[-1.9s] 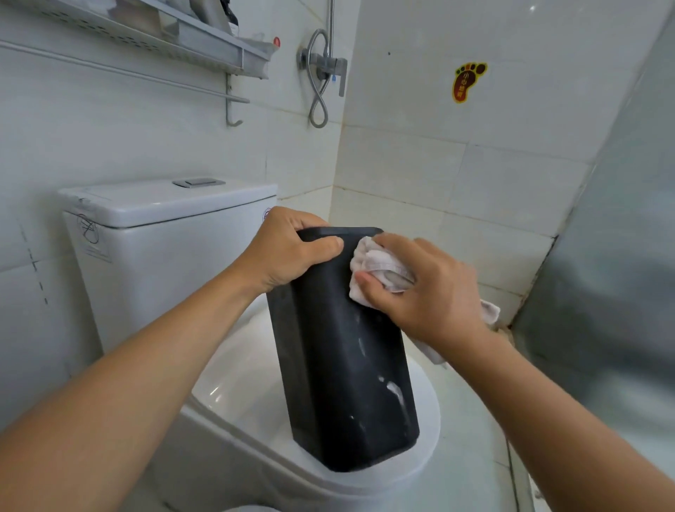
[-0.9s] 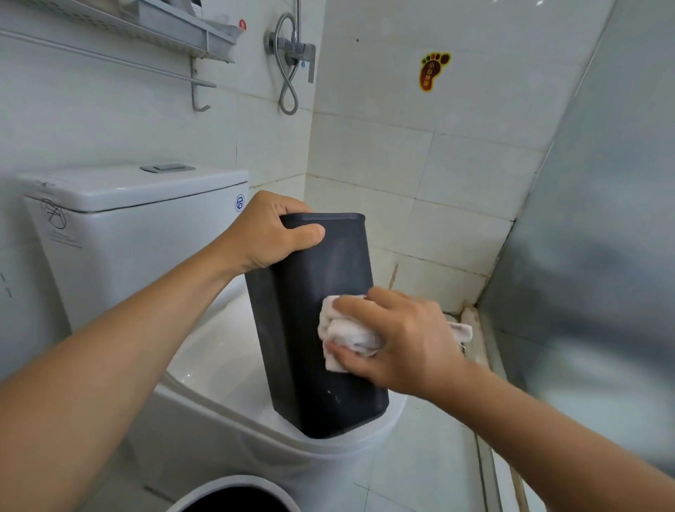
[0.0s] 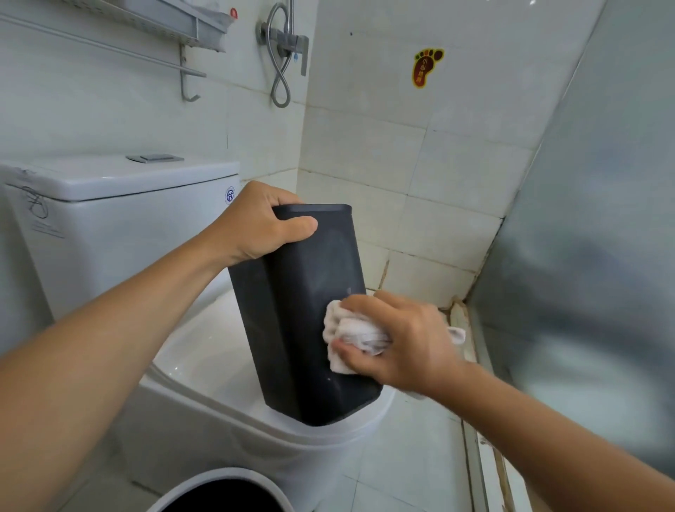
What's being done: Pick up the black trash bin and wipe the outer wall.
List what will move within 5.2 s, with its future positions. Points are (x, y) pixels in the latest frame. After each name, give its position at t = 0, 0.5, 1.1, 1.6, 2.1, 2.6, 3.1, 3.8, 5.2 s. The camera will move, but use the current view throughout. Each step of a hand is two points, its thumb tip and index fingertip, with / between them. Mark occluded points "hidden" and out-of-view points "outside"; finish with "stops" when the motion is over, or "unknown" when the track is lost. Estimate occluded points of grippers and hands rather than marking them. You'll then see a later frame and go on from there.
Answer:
black trash bin: (306, 315) (303, 308) (308, 314) (303, 312) (309, 316) (304, 318) (302, 315) (289, 304) (277, 293)
white cloth: (356, 336) (372, 315) (379, 284) (352, 326) (346, 297) (330, 274) (315, 270) (308, 375) (330, 332)
left hand: (308, 222)/(310, 226) (309, 220)/(301, 226) (319, 222)/(312, 230) (309, 222)/(308, 228) (318, 227)/(298, 237) (308, 223)/(293, 235) (302, 224)/(289, 237) (298, 218)/(285, 230) (302, 236)/(297, 194)
right hand: (337, 341)/(344, 307) (355, 311)/(361, 288) (361, 280)/(372, 263) (338, 325)/(347, 297) (332, 296)/(340, 266) (311, 276)/(320, 246) (295, 270)/(304, 240) (290, 389)/(288, 351) (314, 332)/(319, 309)

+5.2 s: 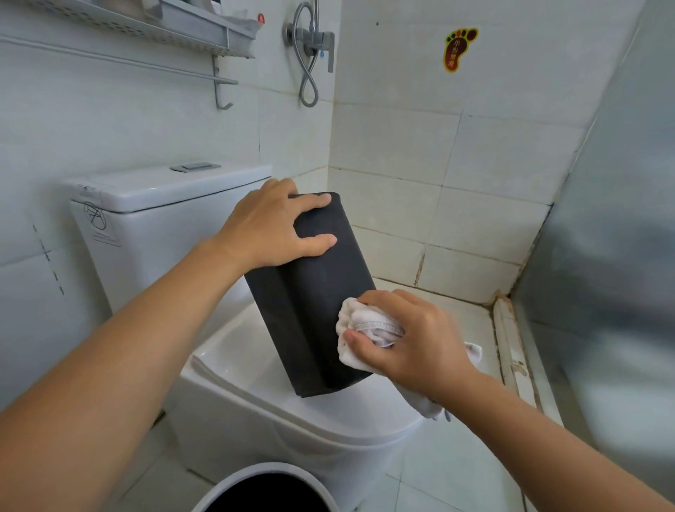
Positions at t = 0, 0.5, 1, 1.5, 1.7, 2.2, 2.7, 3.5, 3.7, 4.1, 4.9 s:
white cloth: (369, 333) (365, 343) (400, 302) (403, 323) (382, 307) (365, 348) (342, 334) (381, 301) (341, 341) (398, 306) (394, 307)
left hand: (336, 235)/(330, 193) (327, 236)/(326, 200) (322, 238)/(324, 203) (334, 241)/(338, 204) (334, 241)/(337, 203) (336, 245)/(342, 205) (337, 247)/(340, 206) (338, 248)/(341, 207) (336, 248)/(341, 206) (329, 247)/(331, 203) (321, 248)/(328, 205)
right hand: (353, 332)/(357, 309) (348, 342)/(353, 319) (379, 290)/(385, 282) (385, 326)/(391, 296) (365, 308)/(375, 283) (340, 390)/(350, 322) (321, 357)/(333, 306) (354, 312)/(371, 278) (320, 364)/(333, 318) (373, 314)/(384, 283) (367, 320)/(380, 288)

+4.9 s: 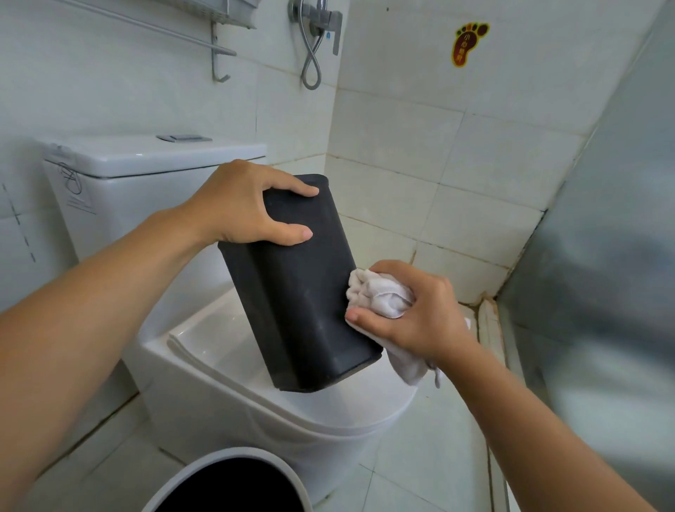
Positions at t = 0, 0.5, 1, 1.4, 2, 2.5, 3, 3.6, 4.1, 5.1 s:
black trash bin: (301, 283) (297, 280) (305, 283) (303, 283) (300, 282) (299, 281) (308, 285) (316, 286) (304, 283) (296, 285)
white cloth: (381, 298) (391, 316) (369, 266) (384, 285) (390, 293) (391, 301) (341, 306) (321, 344) (334, 318) (373, 328)
left hand: (309, 230)/(320, 187) (313, 229)/(319, 189) (322, 234)/(330, 193) (321, 233)/(327, 192) (321, 232)/(325, 191) (317, 228)/(321, 189) (331, 233)/(340, 194) (333, 233)/(345, 197) (331, 235)/(342, 194) (268, 136)/(306, 176)
right hand: (352, 309)/(367, 277) (364, 333)/(378, 295) (339, 276)/(361, 249) (354, 293)/(376, 265) (361, 299)/(381, 272) (364, 314)/(381, 283) (317, 322)/(338, 284) (296, 364)/(313, 321) (310, 339)/(326, 301) (344, 345)/(358, 315)

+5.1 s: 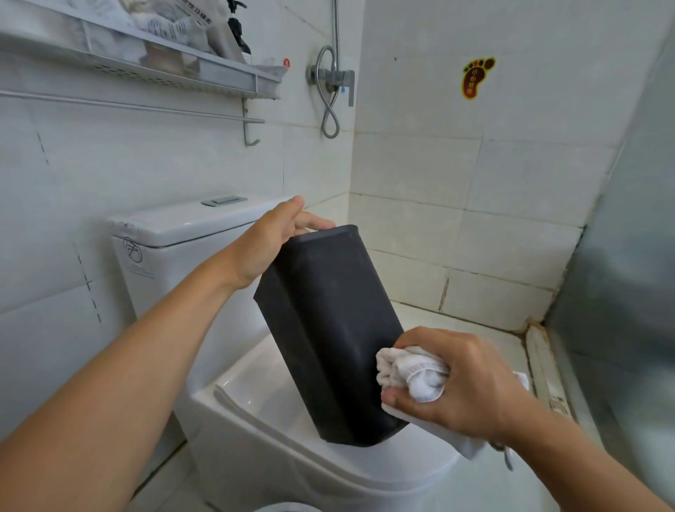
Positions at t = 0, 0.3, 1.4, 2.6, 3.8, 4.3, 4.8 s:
black trash bin: (333, 334) (342, 340) (352, 343) (323, 347) (335, 355) (366, 353) (366, 359)
white cloth: (415, 377) (384, 343) (429, 307) (405, 339) (394, 305) (442, 311) (383, 296)
left hand: (300, 199)/(335, 229) (325, 195)/(361, 229) (318, 198)/(357, 231) (330, 226)/(330, 246) (354, 238)/(338, 259) (326, 242)/(337, 260) (339, 252)/(326, 267)
right hand: (387, 396)/(398, 363) (354, 361)/(372, 330) (394, 254)/(412, 262) (380, 327)/(390, 307) (373, 283)/(390, 270) (417, 280)/(437, 271) (371, 310)/(394, 272)

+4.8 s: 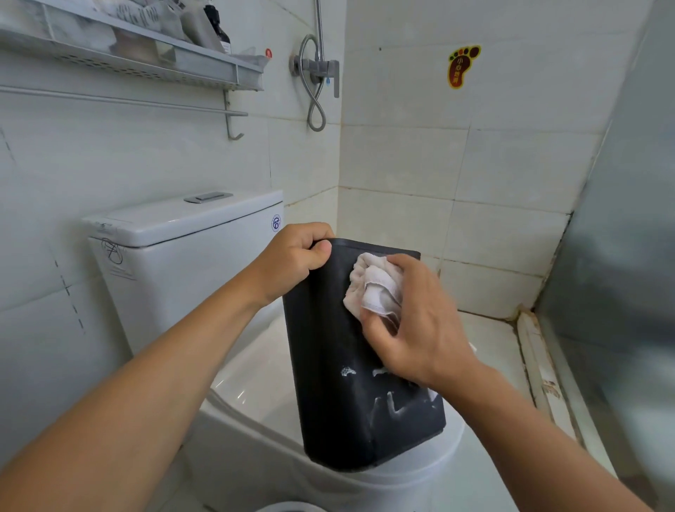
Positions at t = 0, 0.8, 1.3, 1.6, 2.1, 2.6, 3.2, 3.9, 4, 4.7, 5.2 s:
black trash bin: (361, 354) (357, 353) (360, 356) (362, 356) (368, 360) (371, 361) (371, 370) (380, 370) stops
white cloth: (376, 289) (415, 270) (431, 311) (401, 316) (415, 304) (397, 276) (371, 336) (403, 281) (401, 286) (400, 287) (409, 281)
left hand: (329, 245)/(316, 261) (325, 243)/(306, 262) (329, 246)/(305, 262) (328, 246)/(306, 261) (322, 251)/(308, 268) (328, 251)/(313, 268) (340, 245)/(315, 271) (359, 240)/(334, 269) (358, 239)/(332, 269) (343, 239)/(328, 272) (335, 240)/(317, 274)
right hand: (364, 303)/(386, 264) (410, 264)/(427, 240) (430, 262)/(449, 256) (383, 294)/(383, 298) (418, 260)/(409, 281) (409, 275)/(412, 241) (357, 356)/(358, 297) (380, 283)/(405, 259) (379, 294)/(398, 266) (377, 292)/(396, 267) (385, 278)/(407, 259)

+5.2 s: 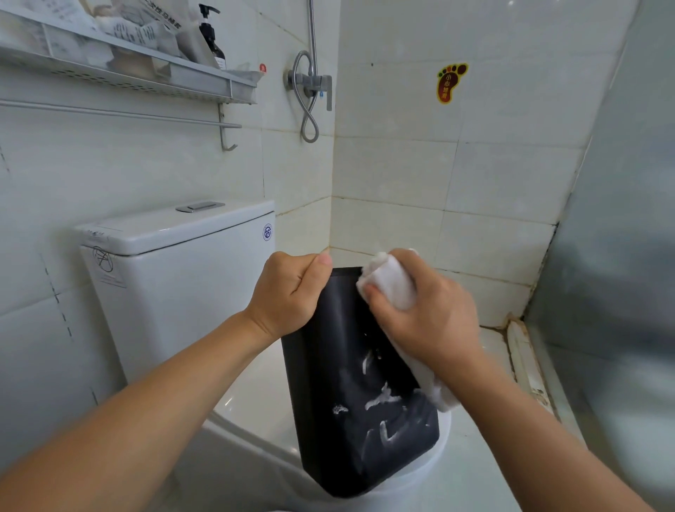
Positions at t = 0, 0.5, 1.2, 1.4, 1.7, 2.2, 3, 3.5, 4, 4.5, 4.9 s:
white cloth: (391, 289) (408, 285) (387, 317) (383, 311) (385, 300) (425, 319) (431, 311) (447, 313) (439, 315) (421, 337) (418, 337)
left hand: (321, 249)/(302, 282) (335, 253)/(319, 286) (338, 265)/(327, 284) (329, 267)/(314, 288) (340, 267)/(322, 284) (351, 274)/(333, 289) (352, 275)/(335, 289) (359, 285)/(341, 292) (358, 280)/(342, 286) (345, 280)/(330, 290) (342, 278)/(326, 287)
right hand: (368, 286)/(390, 268) (384, 276)/(402, 261) (365, 321)/(381, 294) (364, 316)/(380, 289) (366, 303)/(385, 280) (393, 272)/(415, 263) (400, 274)/(418, 263) (422, 270)/(439, 266) (411, 278)/(429, 269) (394, 315)/(408, 292) (390, 318)/(406, 298)

